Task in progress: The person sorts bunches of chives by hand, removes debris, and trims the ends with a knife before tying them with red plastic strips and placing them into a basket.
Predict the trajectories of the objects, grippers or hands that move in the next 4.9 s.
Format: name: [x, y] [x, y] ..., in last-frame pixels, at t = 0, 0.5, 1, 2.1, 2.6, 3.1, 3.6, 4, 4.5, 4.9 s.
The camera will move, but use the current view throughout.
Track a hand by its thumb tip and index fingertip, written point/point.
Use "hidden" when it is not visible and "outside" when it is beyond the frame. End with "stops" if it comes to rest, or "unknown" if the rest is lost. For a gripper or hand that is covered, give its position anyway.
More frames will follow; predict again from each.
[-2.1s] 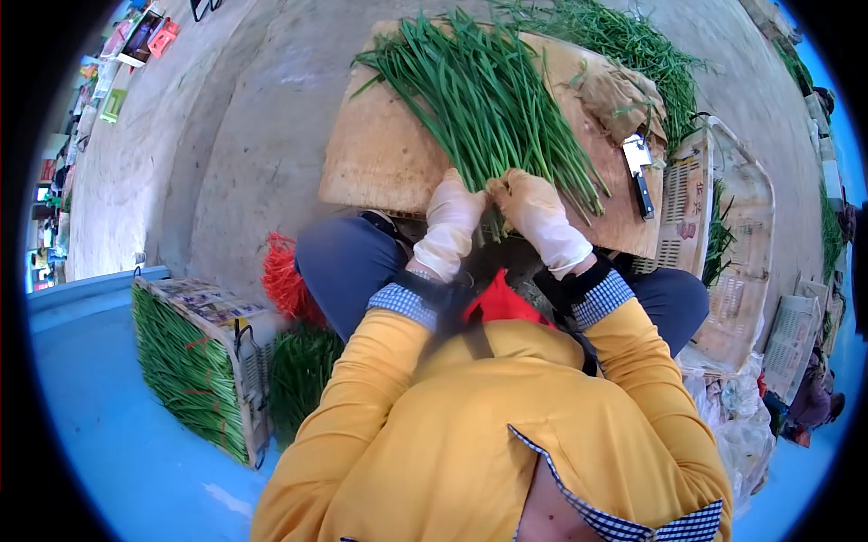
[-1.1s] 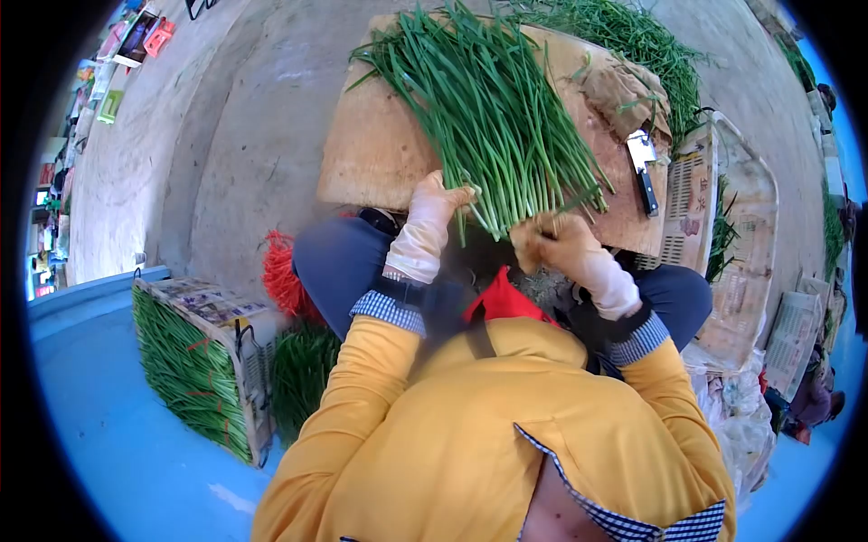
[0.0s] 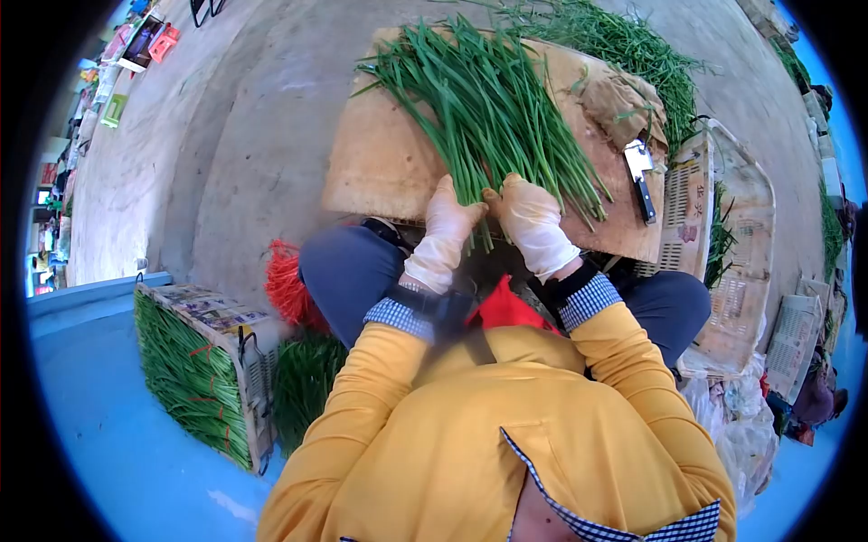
bunch of green chives: [483, 122] [484, 123] [490, 122] [518, 135] [517, 140] [511, 141] [506, 128] [508, 125] [502, 126] [498, 115]
left hand: [481, 199]/[466, 177] [485, 189]/[464, 173] [493, 188]/[463, 167] [478, 159]/[454, 130] [487, 183]/[442, 143] [444, 157]/[422, 118] [490, 177]/[476, 136] [470, 158]/[483, 126] [487, 176]/[504, 159] [509, 200]/[518, 167]
right hand: [489, 190]/[510, 196] [502, 203]/[502, 200] [578, 115]/[579, 108] [577, 170]/[590, 154] [570, 276]/[559, 266] [544, 252]/[552, 244] [497, 209]/[504, 209] [495, 198]/[502, 182] [567, 224]/[553, 211] [513, 141]/[518, 127]

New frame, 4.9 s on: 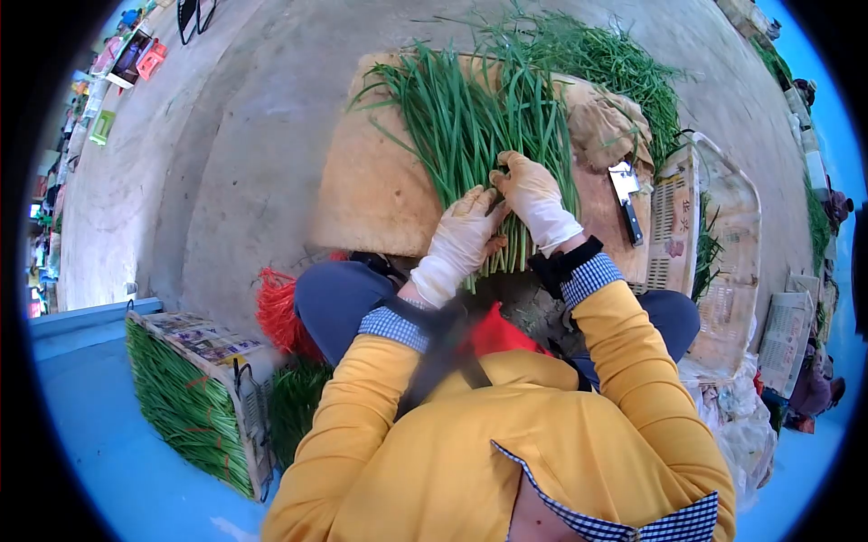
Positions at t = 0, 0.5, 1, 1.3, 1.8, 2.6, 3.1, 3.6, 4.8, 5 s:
bunch of green chives: [486, 146] [478, 144] [478, 144] [477, 138] [499, 156] [512, 143] [490, 138] [493, 139] [537, 158] [507, 152]
left hand: [498, 232]/[507, 200] [501, 235]/[507, 196] [497, 235]/[506, 201] [497, 236]/[507, 200] [475, 199]/[459, 151] [519, 194]/[520, 143] [538, 233]/[529, 170] [540, 233]/[532, 171] [516, 135]/[465, 120] [521, 142]/[477, 123]
right hand: [501, 172]/[506, 157] [504, 165]/[499, 163] [498, 170]/[500, 171] [497, 163]/[496, 167] [611, 115]/[616, 111] [549, 104]/[551, 110] [530, 107]/[527, 114] [566, 73]/[563, 72] [608, 204]/[620, 190] [749, 267]/[747, 252]

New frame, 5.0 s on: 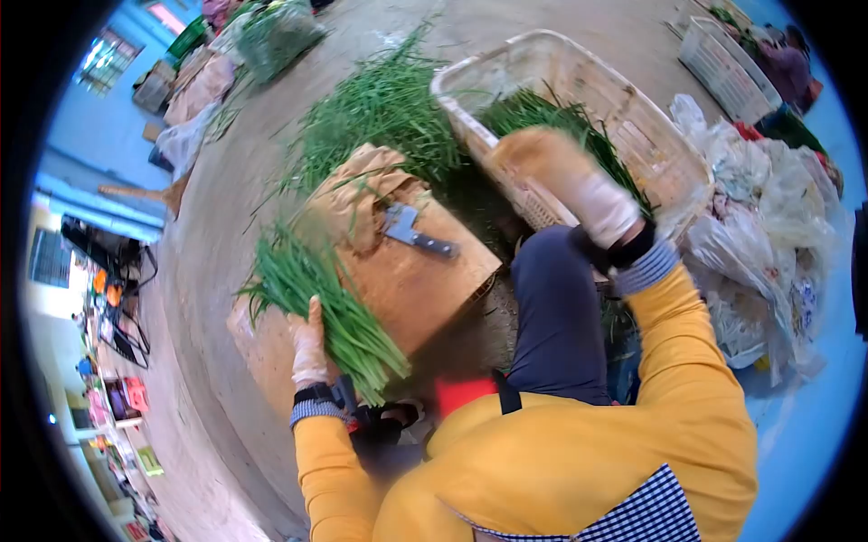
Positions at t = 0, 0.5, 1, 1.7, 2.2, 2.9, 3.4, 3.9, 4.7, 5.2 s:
bundle of red plastic strips: [344, 487] [344, 487] [344, 487] [344, 487] [350, 477] [290, 514] [276, 512] [320, 475] [327, 458] [327, 458]
single red plastic strip: hidden hidden hidden hidden hidden hidden [246, 535] [205, 508] [266, 428] [283, 417]
left hand: [315, 297]/[296, 306] [290, 304]/[274, 313] [313, 316]/[286, 306] [368, 514]/[367, 514] [346, 469]/[367, 459] [300, 521]/[291, 516] [291, 534]/[281, 518] [336, 484]/[331, 479] [294, 393]/[273, 374] [307, 398]/[277, 379]
right hand: [516, 162]/[497, 155] [601, 159]/[599, 167] [509, 114]/[510, 123] [294, 283]/[284, 281] [256, 416]/[250, 399] [246, 460]/[246, 450] [257, 482]/[262, 488] [198, 430]/[201, 429] [302, 389]/[306, 387] [344, 279]/[335, 263]

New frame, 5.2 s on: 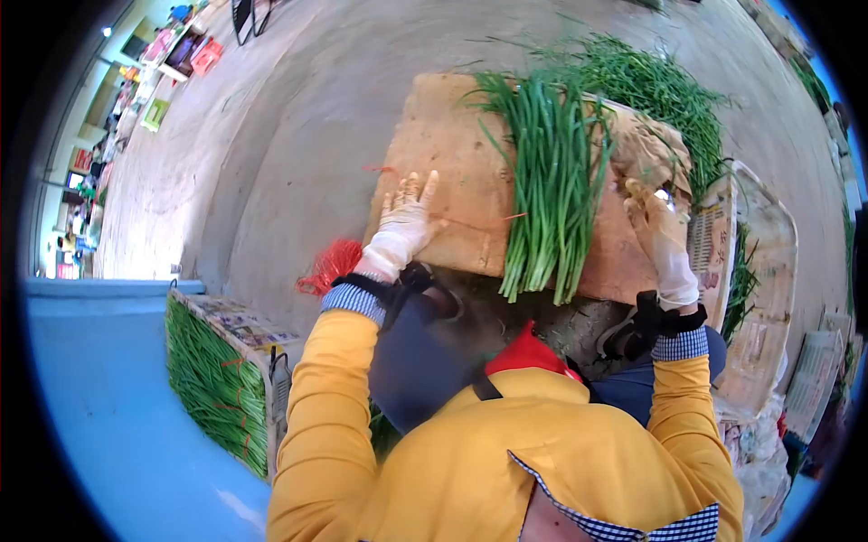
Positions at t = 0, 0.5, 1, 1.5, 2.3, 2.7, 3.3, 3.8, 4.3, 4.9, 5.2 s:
bunch of green chives: [549, 183] [564, 176] [679, 150] [659, 148] [446, 171] stops
single red plastic strip: [448, 220] [470, 234] stops
left hand: [439, 218]/[434, 172] [573, 160]/[556, 168] [709, 168]/[706, 143] [681, 142]/[682, 134] [428, 116]/[436, 113] [432, 122]/[420, 117] [472, 223]/[500, 203] [473, 224]/[496, 201] unknown
right hand: [632, 201]/[634, 182] [570, 180]/[573, 185] [681, 179]/[675, 123] [671, 167]/[664, 139] [437, 146]/[446, 145] [448, 132]/[481, 134] [462, 278]/[460, 246] [471, 330]/[467, 328] [469, 266]/[475, 257] [473, 319]/[491, 314] [452, 260]/[456, 253]

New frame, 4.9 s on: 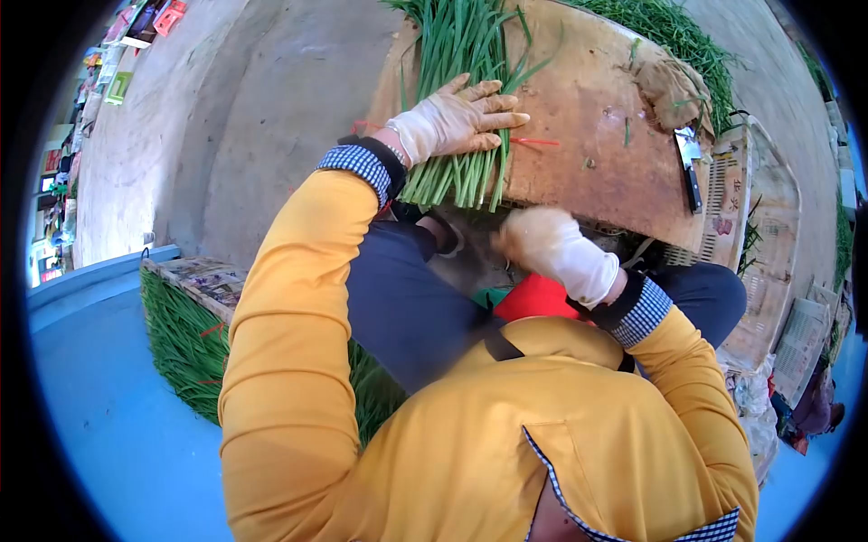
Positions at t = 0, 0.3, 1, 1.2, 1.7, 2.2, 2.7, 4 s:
tan cloth rag: [671, 91] [671, 91] [671, 91] [671, 91] [671, 91] [671, 91] [671, 91] [645, 82]
left hand: [493, 139]/[524, 116] [492, 139]/[524, 114] [494, 139]/[523, 116] [492, 138]/[522, 115] [491, 139]/[522, 116] [492, 138]/[522, 116] [496, 124]/[529, 96] [691, 213]/[717, 203]
right hand: [501, 250]/[519, 244] [472, 180]/[475, 173] [526, 231]/[540, 229] [504, 210]/[512, 185] [502, 202]/[504, 192] [496, 210]/[501, 204] [493, 261]/[507, 254] [704, 104]/[708, 99]

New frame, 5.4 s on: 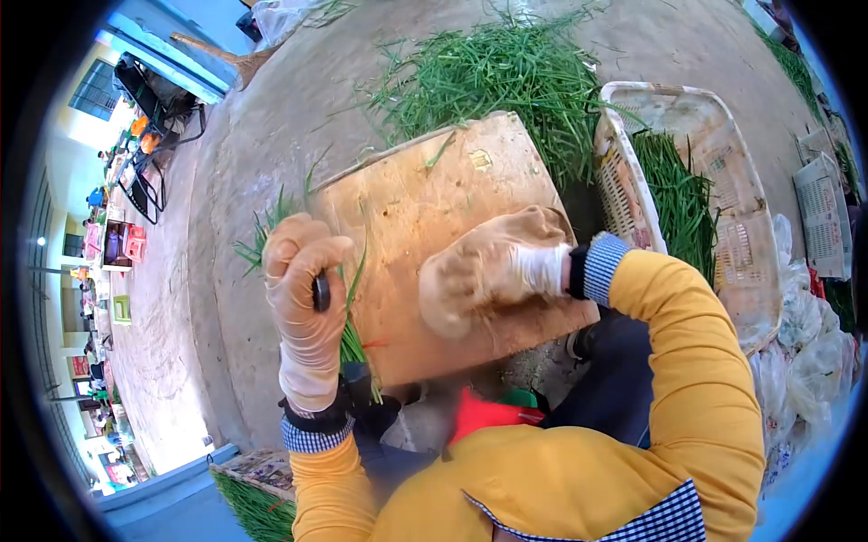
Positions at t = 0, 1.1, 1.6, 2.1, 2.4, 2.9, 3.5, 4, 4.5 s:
black-handled knife: [320, 278] [495, 183] [518, 189] stops
tan cloth rag: [481, 268] [500, 139] stops
left hand: [327, 255]/[341, 247] [540, 209]/[542, 205] [514, 208]/[545, 174] [557, 233]/[590, 207] [561, 244]/[593, 218] [564, 245]/[601, 224] [571, 249]/[605, 230] [567, 246]/[598, 228] [566, 246]/[597, 228]
right hand: [478, 294]/[446, 288] [750, 209]/[753, 197] [662, 296]/[670, 300] [655, 301]/[656, 290] [682, 290]/[685, 293] [653, 294]/[666, 300] [631, 310]/[644, 303] [631, 309]/[635, 304] [640, 300]/[643, 307]

